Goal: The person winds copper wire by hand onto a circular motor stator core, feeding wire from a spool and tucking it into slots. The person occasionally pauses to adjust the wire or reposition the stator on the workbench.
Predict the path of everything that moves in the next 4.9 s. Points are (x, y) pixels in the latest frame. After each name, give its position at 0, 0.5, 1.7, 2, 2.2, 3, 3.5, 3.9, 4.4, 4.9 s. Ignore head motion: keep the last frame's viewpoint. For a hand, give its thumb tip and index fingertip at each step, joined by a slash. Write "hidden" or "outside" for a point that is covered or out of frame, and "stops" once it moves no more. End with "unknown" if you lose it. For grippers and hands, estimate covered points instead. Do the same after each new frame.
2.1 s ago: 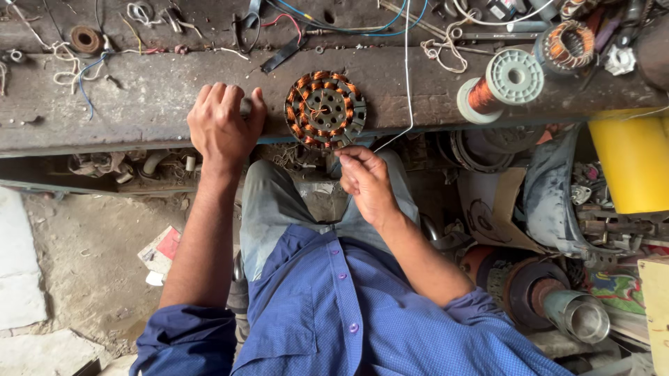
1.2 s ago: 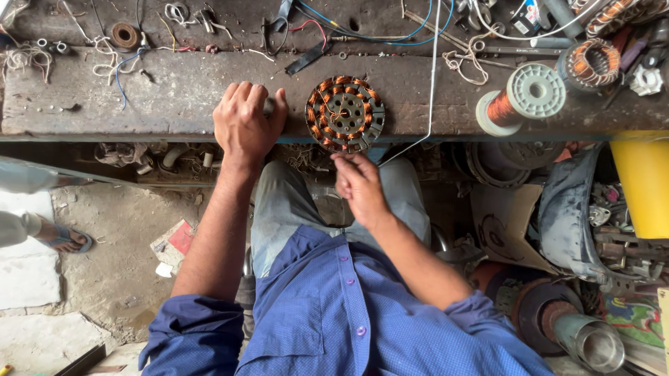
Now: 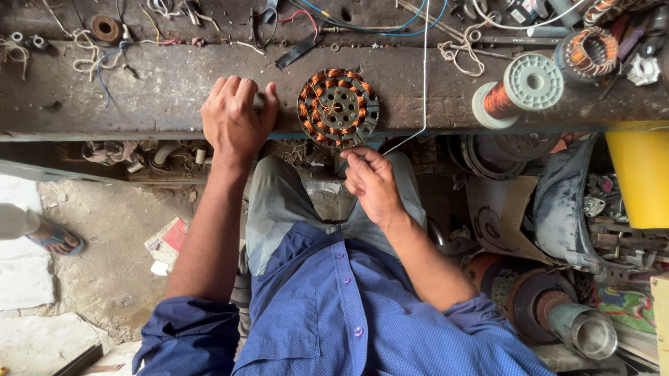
thin strand of copper wire: (342, 153) (313, 164) hidden hidden hidden (349, 155) (344, 153) (340, 152) (346, 157) (312, 162)
left hand: (269, 85)/(252, 99) (273, 84)/(256, 96) (261, 107)/(246, 111) (269, 86)/(253, 99) (277, 90)/(260, 101) (270, 87)/(254, 100) stops
right hand: (352, 156)/(343, 157) (319, 172)/(312, 167) (352, 176)/(343, 169) (322, 182)/(311, 177) (319, 183)/(309, 177) (359, 161)/(350, 159) (317, 174)/(311, 170) (352, 170)/(350, 150) (357, 165)/(350, 161) (317, 170)/(310, 166)

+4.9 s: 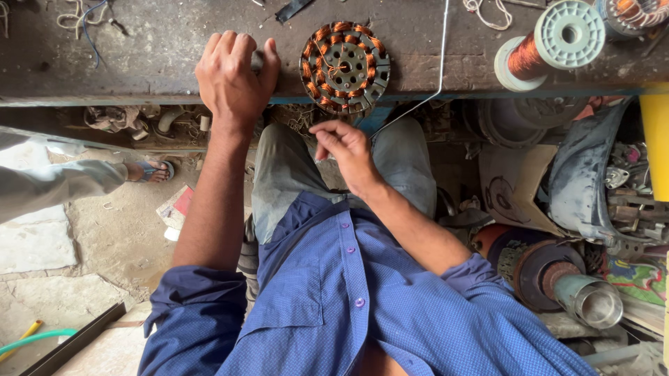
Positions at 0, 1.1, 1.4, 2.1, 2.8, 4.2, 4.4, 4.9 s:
thin strand of copper wire: (316, 127) (337, 127) hidden hidden (337, 115) hidden (341, 118) (353, 121)
right hand: (320, 136)/(313, 132) (344, 128)/(337, 134) (368, 140)/(361, 146) (322, 150)/(319, 120) (337, 121)/(328, 125) (342, 155)/(344, 124) (342, 127)/(333, 113) (361, 133)/(354, 125)

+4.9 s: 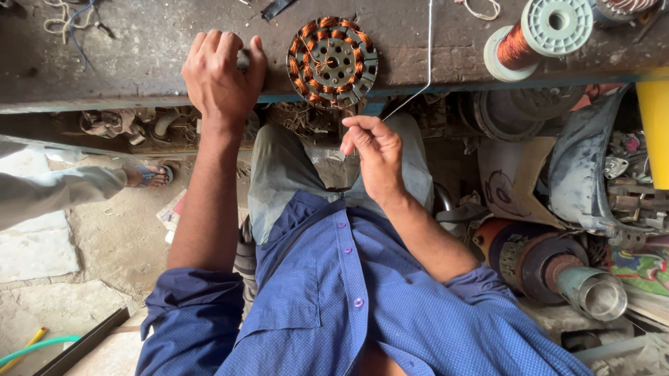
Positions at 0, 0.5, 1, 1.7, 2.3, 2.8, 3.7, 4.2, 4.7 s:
thin strand of copper wire: (344, 119) (336, 117) (329, 115) (339, 118) (330, 139) (334, 135) (333, 127) (325, 127) (320, 145)
left hand: (250, 42)/(238, 53) (255, 41)/(236, 56) (250, 43)/(235, 54) (252, 42)/(236, 52) (276, 104)/(263, 100) (322, 128)/(329, 128) (326, 170)/(323, 167) (320, 129)/(326, 120) (316, 135)/(316, 141)
right hand: (353, 131)/(345, 123) (325, 139)/(322, 122) (337, 123)/(330, 116) (349, 128)/(341, 123) (335, 145)/(330, 139) (326, 171)/(322, 165) (345, 137)/(339, 132) (330, 141)/(326, 137) (329, 155)/(324, 147)

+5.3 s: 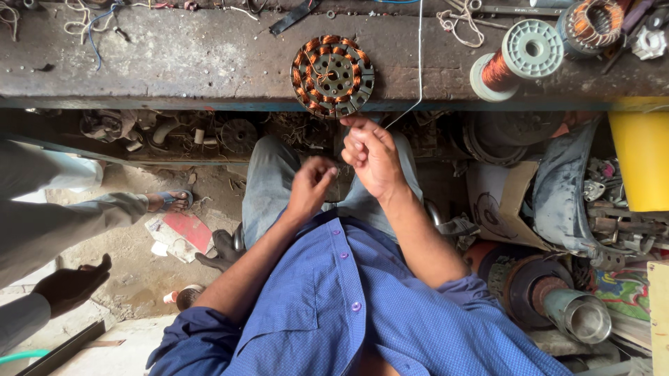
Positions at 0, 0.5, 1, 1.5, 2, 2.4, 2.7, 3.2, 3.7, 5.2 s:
thin strand of copper wire: (341, 136) (326, 127) (319, 139) (317, 128) (366, 150) (167, 138) (135, 122) (230, 127) (291, 130) (297, 102)
left hand: (336, 170)/(334, 166) (314, 143)/(326, 125) (310, 121)/(310, 124) (308, 134)/(307, 138) (376, 191)/(366, 146) (155, 144)/(160, 160) (107, 122)/(103, 135) (312, 174)/(304, 158) unknown
right hand: (356, 131)/(345, 123) (329, 147)/(319, 142) (332, 157)/(326, 155) (390, 180)/(388, 175) (378, 174)/(377, 164) (527, 147)/(526, 135) (560, 134)/(561, 129) (398, 165)/(401, 156) (490, 129)/(488, 132) (566, 126)/(564, 132)

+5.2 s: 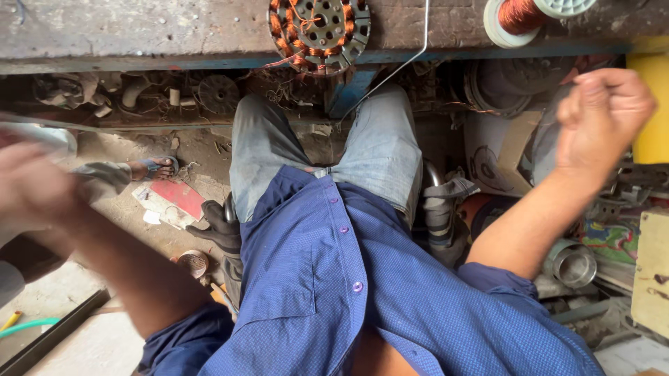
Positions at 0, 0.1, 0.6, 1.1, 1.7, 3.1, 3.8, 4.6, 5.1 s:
thin strand of copper wire: (277, 63) (275, 71) (353, 161) (267, 62) hidden (342, 137) (344, 138) (347, 138) (52, 103)
right hand: (583, 81)/(579, 87) (539, 76)/(536, 85) (364, 159)/(361, 157) (524, 102)/(521, 107) (374, 147)/(368, 143) (371, 136)/(370, 129) (484, 91)/(480, 92) (358, 138)/(359, 135) (533, 96)/(522, 105)

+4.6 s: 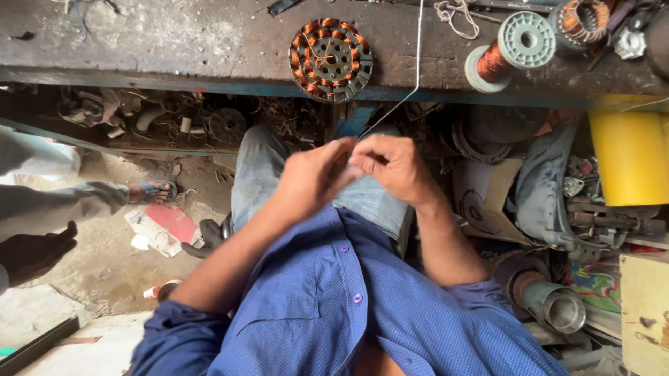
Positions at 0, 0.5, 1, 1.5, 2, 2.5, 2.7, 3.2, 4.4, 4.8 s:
grey plastic spool of copper wire: (507, 55) (507, 55) (507, 55) (505, 51) (475, 83) (391, 144) (391, 146) (413, 142) (383, 192) (373, 207)
thin strand of copper wire: (353, 159) (110, 109) (366, 162) (350, 133) (359, 148) (378, 153) (377, 153) hidden hidden hidden
left hand: (352, 173)/(342, 155) (73, 115)/(91, 129) (268, 161)/(253, 133) (343, 143)/(340, 142) (349, 160)/(357, 147) (366, 177)/(362, 165) (364, 177)/(367, 162) (369, 156)/(375, 150) (355, 158)/(356, 151) (355, 167)/(351, 160)
right hand: (363, 160)/(364, 158) (515, 131)/(507, 139) (399, 163)/(398, 164) (488, 53)/(520, 32) (480, 78)/(495, 46) (392, 169)/(402, 117) (388, 168)/(397, 120) (428, 154)/(435, 113) (395, 187)/(399, 148) (387, 200)/(383, 162)

